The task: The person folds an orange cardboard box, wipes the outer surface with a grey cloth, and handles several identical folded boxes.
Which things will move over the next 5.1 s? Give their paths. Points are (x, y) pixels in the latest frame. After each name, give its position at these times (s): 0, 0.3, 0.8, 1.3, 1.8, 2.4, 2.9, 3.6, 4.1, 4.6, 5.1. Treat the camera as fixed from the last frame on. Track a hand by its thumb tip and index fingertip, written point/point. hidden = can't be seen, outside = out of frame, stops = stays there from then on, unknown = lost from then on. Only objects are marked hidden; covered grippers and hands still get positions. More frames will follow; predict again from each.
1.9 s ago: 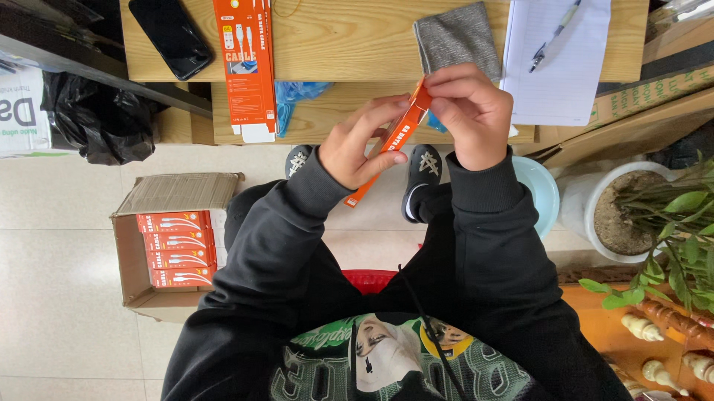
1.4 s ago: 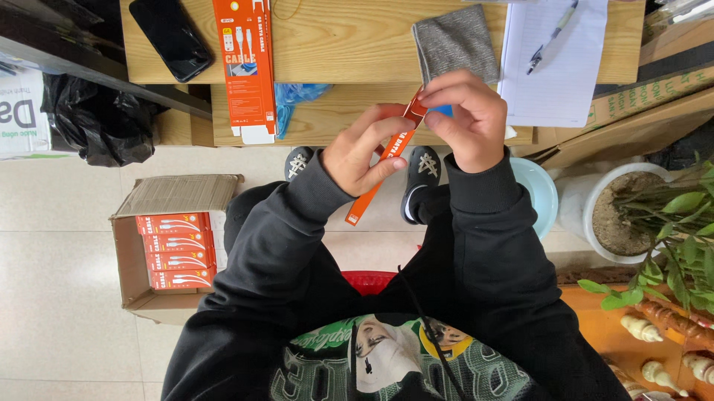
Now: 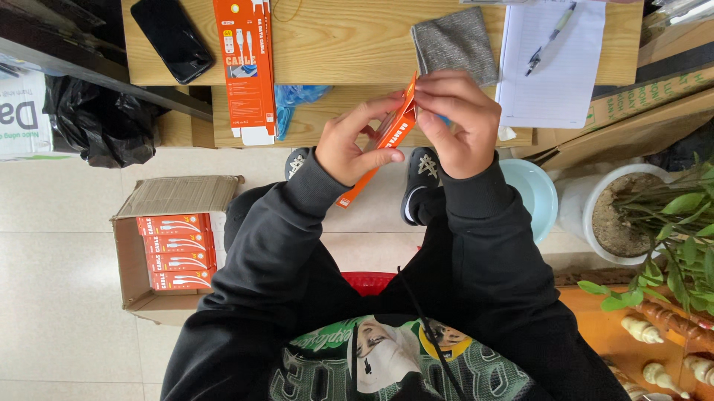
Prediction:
orange cardboard cable box: (382, 144) (382, 136) (385, 129) (387, 130) (385, 133) (390, 132) (382, 141) (377, 151) (380, 136) (383, 112) (389, 113)
left hand: (406, 162)/(399, 107) (405, 159)/(399, 107) (407, 163)/(400, 104) (405, 163)/(401, 104) (406, 158)/(400, 101) (410, 165)/(408, 110) (375, 139)/(378, 93) (382, 124)/(376, 114) (371, 125)/(369, 116) (386, 130)/(373, 100) (384, 133)/(375, 105)
right hand: (421, 112)/(412, 100) (412, 122)/(408, 104) (395, 136)/(413, 100) (392, 142)/(407, 103) (394, 133)/(402, 108) (396, 146)/(410, 123) (407, 118)/(413, 91) (384, 123)/(385, 111) (402, 118)/(403, 110) (387, 118)/(398, 85) (423, 101)/(411, 85)

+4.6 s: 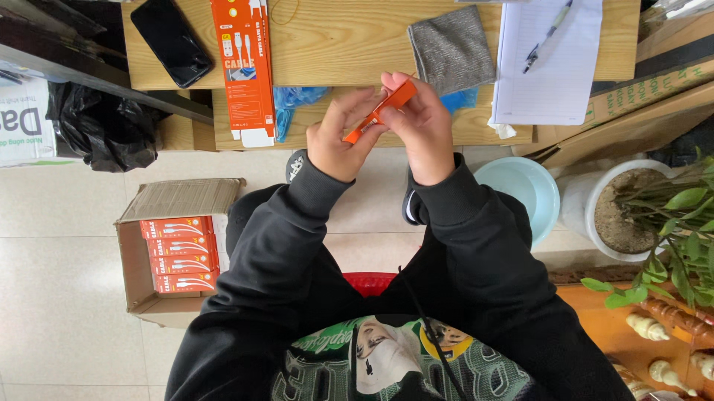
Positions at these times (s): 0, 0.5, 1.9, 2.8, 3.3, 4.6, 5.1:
orange cardboard cable box: (380, 110) (386, 111) (371, 111) (381, 121) (381, 128) (388, 132) (376, 157)
left hand: (384, 128)/(370, 99) (382, 131)/(372, 103) (409, 150)/(390, 114) (408, 148)/(384, 107) (411, 156)/(383, 107) (404, 168)/(390, 106) (389, 146)/(395, 119)
right hand: (385, 116)/(395, 83) (420, 99)/(407, 83) (391, 139)/(387, 103) (393, 128)/(388, 98) (397, 126)/(390, 98) (417, 92)/(401, 95) (391, 125)/(386, 125)

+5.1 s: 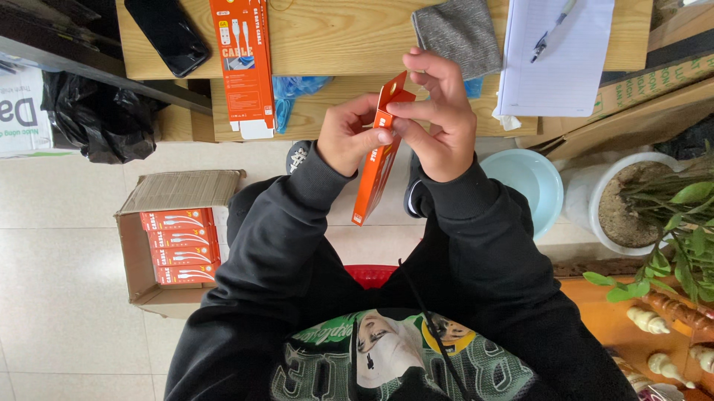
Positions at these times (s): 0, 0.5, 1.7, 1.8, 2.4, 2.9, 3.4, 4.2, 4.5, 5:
orange cardboard cable box: (379, 151) (377, 155) (317, 111) (315, 110) (359, 121) (328, 105) (315, 92) (317, 92) (349, 108) (384, 139)
grey cloth: hidden hidden (456, 43) (455, 44) (364, 64) (329, 117) (316, 141) (313, 162) (340, 112) (418, 61)
left hand: (393, 140)/(399, 111) (371, 136)/(396, 119) (272, 74)/(327, 50) (271, 74)/(324, 51) (342, 72)/(375, 77) (288, 57)/(348, 68) (259, 54)/(327, 54) (272, 45)/(302, 53) (324, 67)/(338, 88) (390, 116)/(401, 99)
right hand: (395, 118)/(389, 119) (392, 116)/(397, 112) (472, 57)/(469, 65) (463, 63)/(460, 71) (366, 106)/(382, 57) (339, 190)/(308, 130) (337, 194)/(306, 147) (329, 217)/(305, 173) (339, 167)/(325, 114) (436, 65)/(417, 30)

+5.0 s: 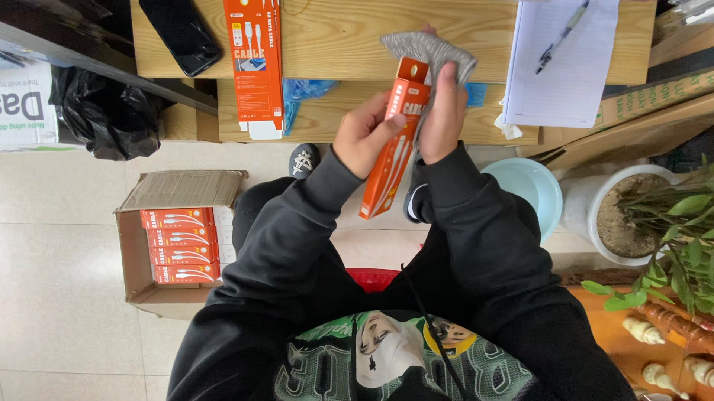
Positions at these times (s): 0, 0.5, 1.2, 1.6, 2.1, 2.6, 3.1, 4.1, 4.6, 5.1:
orange cardboard cable box: (395, 143) (386, 135) (392, 140) (395, 146) (387, 148) (376, 159) (378, 163) (362, 113) (296, 79) (381, 111)
grey cloth: (433, 67) (438, 95) (443, 99) (444, 94) (469, 88) (445, 104) (440, 104) (386, 105) (358, 185) (414, 93)
left hand: (402, 120)/(413, 104) (407, 136)/(408, 81) (415, 139)/(416, 79) (419, 149)/(424, 90) (411, 132)/(414, 82) (371, 128)/(392, 81) (379, 127)/(404, 92) (338, 77)/(351, 52) (270, 48)/(261, 6) (358, 78)/(355, 40)
right hand: (451, 71)/(431, 37) (455, 102)/(422, 89) (451, 100)/(424, 96) (451, 85)/(431, 92) (532, 69)/(483, 52) (488, 114)/(417, 86) (477, 107)/(406, 91) (398, 154)/(374, 103) (391, 208)/(341, 183) (427, 124)/(414, 58)

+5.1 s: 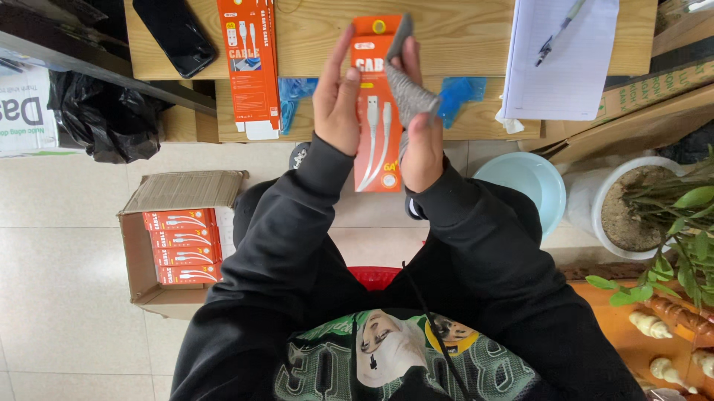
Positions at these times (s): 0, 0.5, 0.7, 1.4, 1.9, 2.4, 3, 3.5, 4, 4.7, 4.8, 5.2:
orange cardboard cable box: (377, 108) (278, 61) (274, 59) (363, 102) (304, 70) (279, 45) (370, 93) (268, 59) (394, 101) (316, 60) (324, 63) (315, 65)
grey cloth: (409, 89) (349, 165) (355, 163) (435, 89) (344, 156) (373, 143) (374, 85) (344, 162) (428, 80) (360, 158) (380, 146) (363, 155)
left hand: (353, 75)/(349, 35) (232, 29)/outside (224, 33)/(209, 3) (339, 65)/(337, 30) (263, 39)/(254, 9) (232, 46)/(279, 13) (372, 110)/(364, 56) (238, 42)/(225, 12) (401, 104)/(380, 45) (307, 52)/(268, 12) (317, 53)/(282, 15) (302, 48)/(278, 19)
right hand: (422, 120)/(410, 53) (374, 184)/(328, 154) (385, 177)/(335, 152) (465, 119)/(425, 57) (363, 194)/(328, 152) (412, 134)/(412, 122) (370, 153)/(356, 96) (374, 162)/(330, 139) (442, 122)/(418, 58) (386, 189)/(344, 147) (411, 158)/(360, 125) (391, 178)/(350, 136)

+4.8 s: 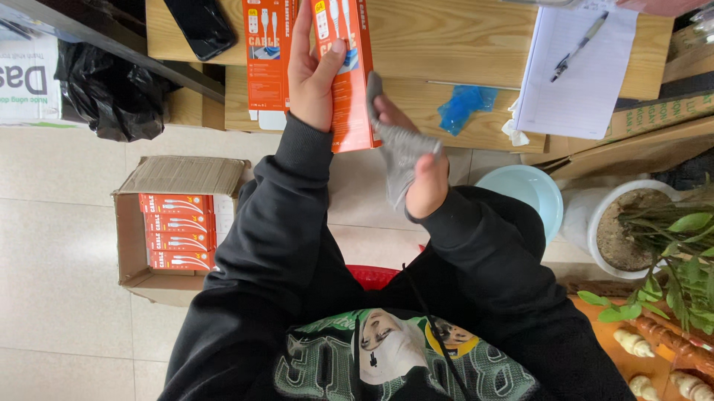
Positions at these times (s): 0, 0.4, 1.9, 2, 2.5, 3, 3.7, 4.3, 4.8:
orange cardboard cable box: (345, 59) (334, 61) (360, 77) (367, 81) (413, 103) (345, 64) (342, 54) (357, 72) (418, 112)
grey cloth: (399, 147) (383, 154) (417, 122) (422, 116) (462, 89) (412, 117) (377, 152) (368, 119) (452, 60)
left hand: (339, 48)/(307, 7) (325, 42)/(302, 11) (362, 59)/(333, 23) (369, 68)/(337, 26) (417, 115)/(387, 50) (345, 56)/(325, 24) (333, 55)/(311, 22) (316, 58)/(380, 48) (414, 118)/(432, 87)
right hand: (431, 161)/(380, 124) (409, 179)/(369, 134) (449, 116)/(458, 89) (457, 113)/(454, 85) (496, 86)/(446, 52) (446, 98)/(425, 106) (381, 126)/(389, 144) (356, 181)/(342, 133) (436, 103)/(442, 55)

